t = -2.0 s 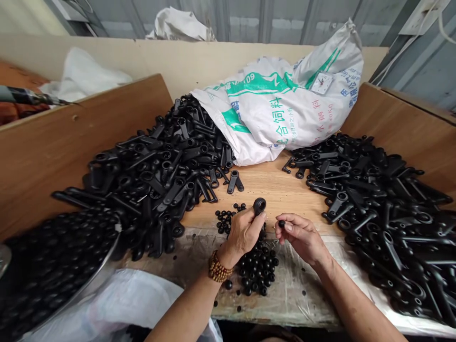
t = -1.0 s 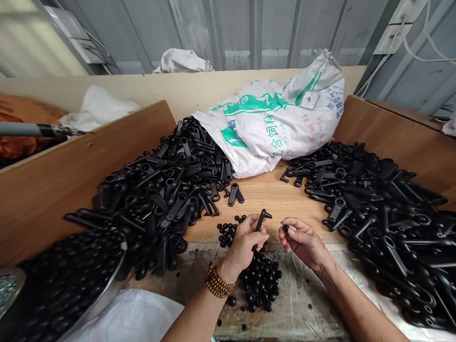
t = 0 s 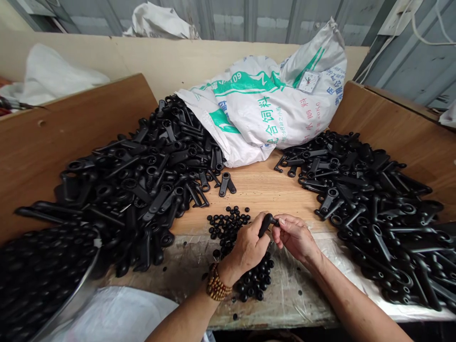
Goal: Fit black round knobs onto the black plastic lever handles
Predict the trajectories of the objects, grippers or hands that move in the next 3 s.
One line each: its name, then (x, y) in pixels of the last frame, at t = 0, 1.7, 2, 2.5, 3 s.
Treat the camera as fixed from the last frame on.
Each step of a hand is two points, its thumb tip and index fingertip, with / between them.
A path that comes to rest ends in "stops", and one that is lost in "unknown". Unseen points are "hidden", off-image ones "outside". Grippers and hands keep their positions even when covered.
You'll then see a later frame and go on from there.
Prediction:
right hand: (281, 221)/(274, 224) (429, 240)/(426, 228) (326, 291)/(317, 274) (326, 291)/(323, 274) (324, 286)/(322, 272)

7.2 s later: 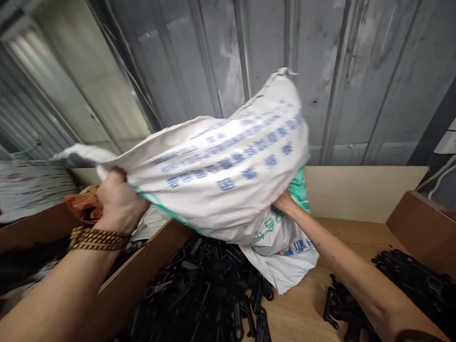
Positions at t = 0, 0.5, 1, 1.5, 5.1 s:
white woven sack with green print: (224, 181) (223, 195) (256, 201) (250, 204) (249, 210)
right hand: (260, 189)/(262, 178) (210, 211)/(219, 187) (275, 250)/(278, 253) (334, 324)/(337, 312) (281, 232)/(278, 223)

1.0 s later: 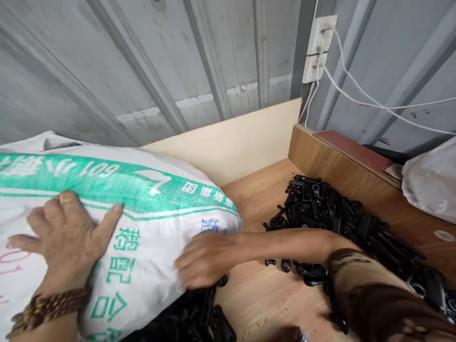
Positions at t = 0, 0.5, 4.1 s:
white woven sack with green print: (114, 233) (116, 235) (121, 244)
left hand: (122, 203)/(74, 186) (128, 203)/(73, 187) outside
right hand: (184, 281)/(194, 274) (274, 266)/(274, 253) (197, 234)/(190, 224)

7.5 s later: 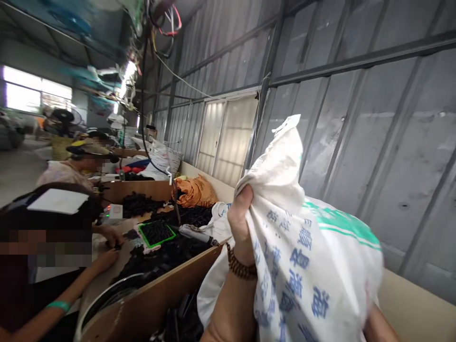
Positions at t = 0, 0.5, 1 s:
white woven sack with green print: (306, 261) (264, 279) (282, 292)
left hand: (254, 188)/(279, 181) (269, 202)/(270, 202) (293, 217)/(293, 217)

